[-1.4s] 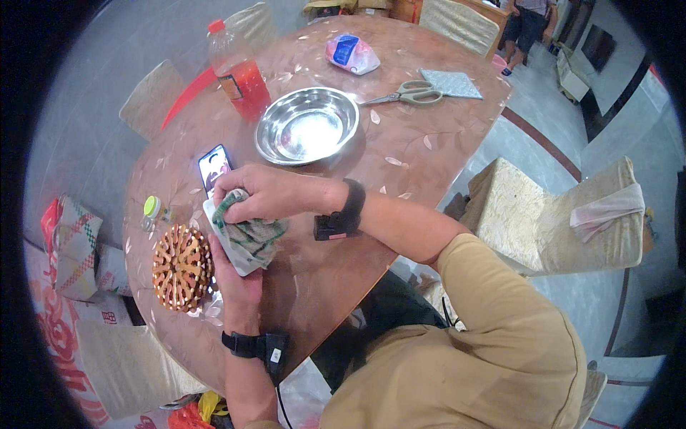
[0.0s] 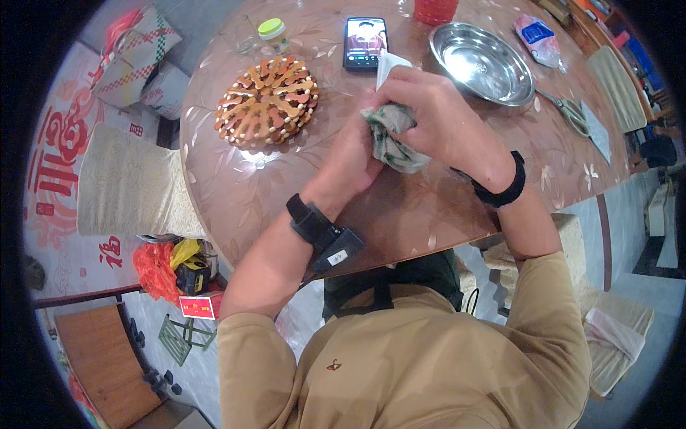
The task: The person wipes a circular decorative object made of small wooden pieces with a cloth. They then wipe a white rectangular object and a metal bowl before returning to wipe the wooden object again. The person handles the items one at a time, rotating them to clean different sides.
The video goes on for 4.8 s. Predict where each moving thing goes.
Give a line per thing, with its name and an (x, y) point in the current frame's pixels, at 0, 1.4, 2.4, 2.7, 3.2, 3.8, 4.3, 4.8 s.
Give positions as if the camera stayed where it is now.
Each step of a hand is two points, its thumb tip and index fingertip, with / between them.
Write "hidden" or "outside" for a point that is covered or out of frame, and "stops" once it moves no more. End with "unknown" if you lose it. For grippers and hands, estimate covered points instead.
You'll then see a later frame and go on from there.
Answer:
white remote control: (390, 86) (404, 119) (408, 125) (409, 125) (413, 127) (406, 117) (393, 112) (385, 107)
green and white checked cloth: (394, 137) (460, 84) (452, 90) (455, 90) (456, 85) (450, 109) (453, 99) (442, 122)
left hand: (364, 91)/(399, 93) (381, 94)/(414, 103) (392, 98)/(419, 107) (394, 100)/(419, 106) (400, 102)/(425, 111) (382, 91)/(416, 104) (365, 88)/(401, 94) (358, 88)/(394, 88)
right hand: (396, 123)/(376, 106) (444, 65)/(440, 54) (430, 85)/(434, 71) (434, 82)/(437, 69) (433, 73)/(433, 61) (424, 76)/(421, 65) (436, 64)/(433, 55) (422, 100)/(414, 83)

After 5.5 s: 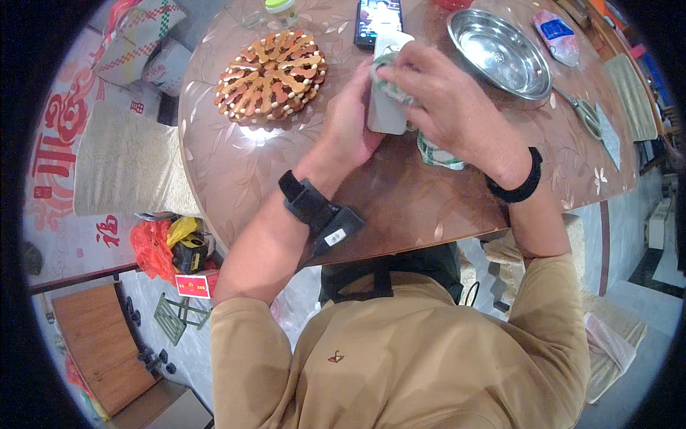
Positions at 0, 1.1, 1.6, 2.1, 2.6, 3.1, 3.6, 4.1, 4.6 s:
white remote control: (390, 86) (394, 86) (327, 58) (204, 60) (217, 63) (213, 55) (210, 63) stops
green and white checked cloth: (422, 118) (444, 130) (446, 130) (421, 143) (447, 115) (491, 106) (475, 118) (486, 135) (441, 66)
round wooden beaded trivet: (270, 73) (270, 73) (270, 73) (270, 73) (270, 73) (270, 73) (270, 73) (272, 77) (366, 96)
left hand: (367, 64)/(393, 56) (368, 66)/(400, 64) (296, 41)/(335, 38) (192, 55)/(204, 53) (205, 55)/(211, 54) (218, 59)/(209, 47) (277, 86)/(264, 48) (284, 107)/(283, 67) (347, 76)/(365, 64)
right hand: (410, 102)/(393, 81) (446, 103)/(416, 88) (433, 99)/(419, 83) (393, 123)/(372, 101) (446, 111)/(420, 85) (483, 87)/(462, 61) (468, 117)/(437, 81) (486, 140)/(468, 106) (446, 52)/(433, 22)

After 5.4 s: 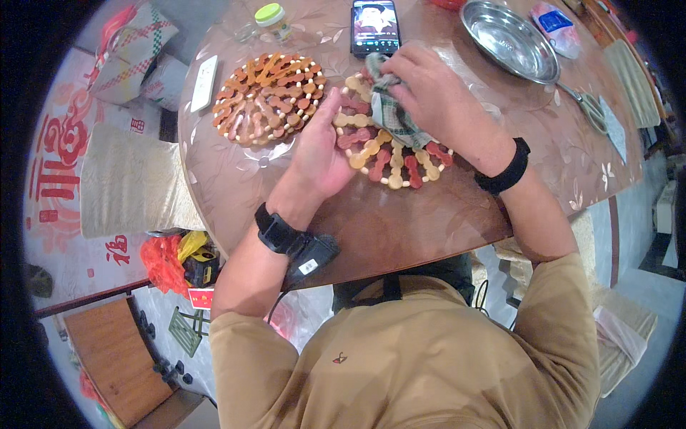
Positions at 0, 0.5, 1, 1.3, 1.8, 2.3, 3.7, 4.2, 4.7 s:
green and white checked cloth: (394, 105) (387, 98) (371, 108) (389, 114) (519, 371) (501, 391) (387, 114) (386, 141) (408, 124)
left hand: (328, 91)/(363, 86) (337, 93)/(367, 86) (340, 90)/(356, 71) (350, 99)/(361, 76) (354, 104)/(365, 82) (361, 104)/(365, 80) (362, 112)/(362, 86) (348, 104)/(350, 85) (352, 102)/(350, 82)
right hand: (392, 94)/(381, 77) (390, 94)/(382, 78) (384, 104)/(373, 88) (398, 107)/(387, 91) (550, 391)/outside (567, 399)/outside (398, 107)/(387, 89) (400, 136)/(387, 124) (413, 110)/(399, 99)

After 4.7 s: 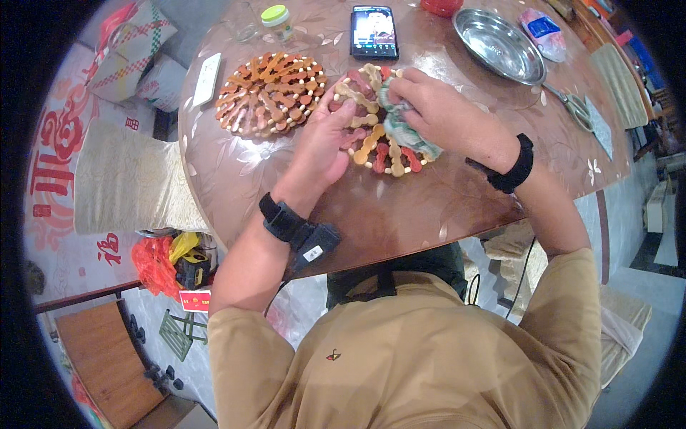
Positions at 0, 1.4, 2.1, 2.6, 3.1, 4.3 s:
green and white checked cloth: (405, 120) (432, 85) (409, 90) (398, 93) (426, 81) (386, 91)
round wooden beaded trivet: (384, 119) (402, 145) (401, 145) (393, 126) (394, 119) (402, 134)
left hand: (353, 99)/(350, 81) (370, 119)/(378, 93) (373, 117)/(379, 94) (362, 106)/(363, 79) (359, 98)/(365, 79) (369, 120)/(371, 80)
right hand: (410, 108)/(397, 97) (429, 67)/(421, 53) (413, 77)/(405, 64) (408, 88)/(399, 74) (429, 65)/(426, 53) (399, 107)/(389, 94)

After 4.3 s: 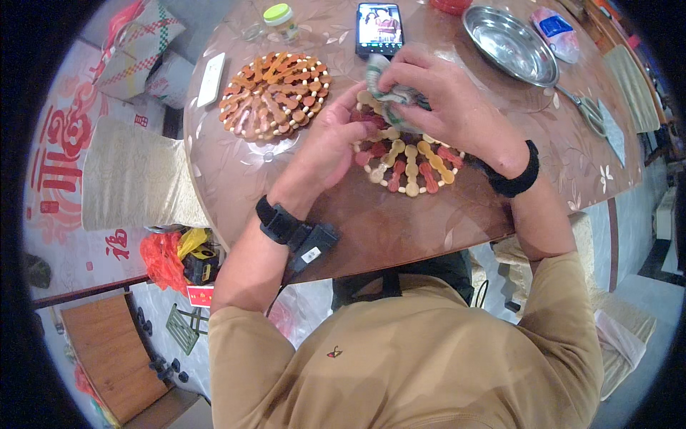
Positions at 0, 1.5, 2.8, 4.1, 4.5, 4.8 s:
green and white checked cloth: (390, 92) (452, 98) (439, 114) (445, 95) (473, 66) (459, 113)
round wooden beaded trivet: (408, 137) (406, 118) (390, 145) (375, 99) (391, 57) (372, 124)
left hand: (373, 122)/(376, 80) (367, 125)/(371, 72) (371, 121)/(380, 103) (344, 94)/(359, 77) (343, 90)/(374, 89) (304, 80)/(359, 92)
right hand: (404, 109)/(393, 96) (444, 83)/(434, 69) (424, 102)/(417, 91) (433, 80)/(426, 77) (468, 52)/(462, 37) (448, 121)/(438, 100)

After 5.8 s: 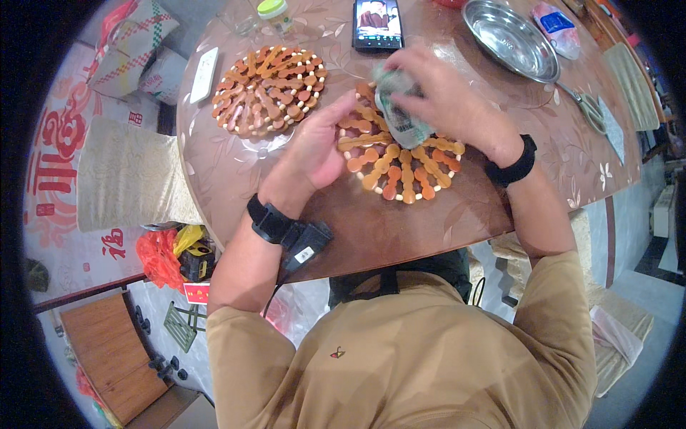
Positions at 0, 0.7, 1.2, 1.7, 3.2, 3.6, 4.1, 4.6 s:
green and white checked cloth: (401, 105) (375, 112) (415, 107) (413, 127) (388, 128) (380, 119) (413, 105) (393, 127)
round wooden beaded trivet: (401, 140) (396, 148) (392, 137) (393, 136) (391, 140) (390, 138) stops
left hand: (350, 98)/(376, 94) (345, 95)/(372, 91) (340, 90)/(368, 85) (341, 90)/(366, 82) (342, 92)/(364, 80) (343, 90)/(367, 80) (339, 89)/(364, 81) (345, 92)/(366, 81)
right hand: (401, 94)/(392, 69) (385, 123)/(371, 106) (423, 102)/(403, 83) (417, 107)/(397, 93) (403, 136)/(375, 115) (399, 128)/(369, 106) (428, 97)/(404, 81) (401, 124)/(378, 115)

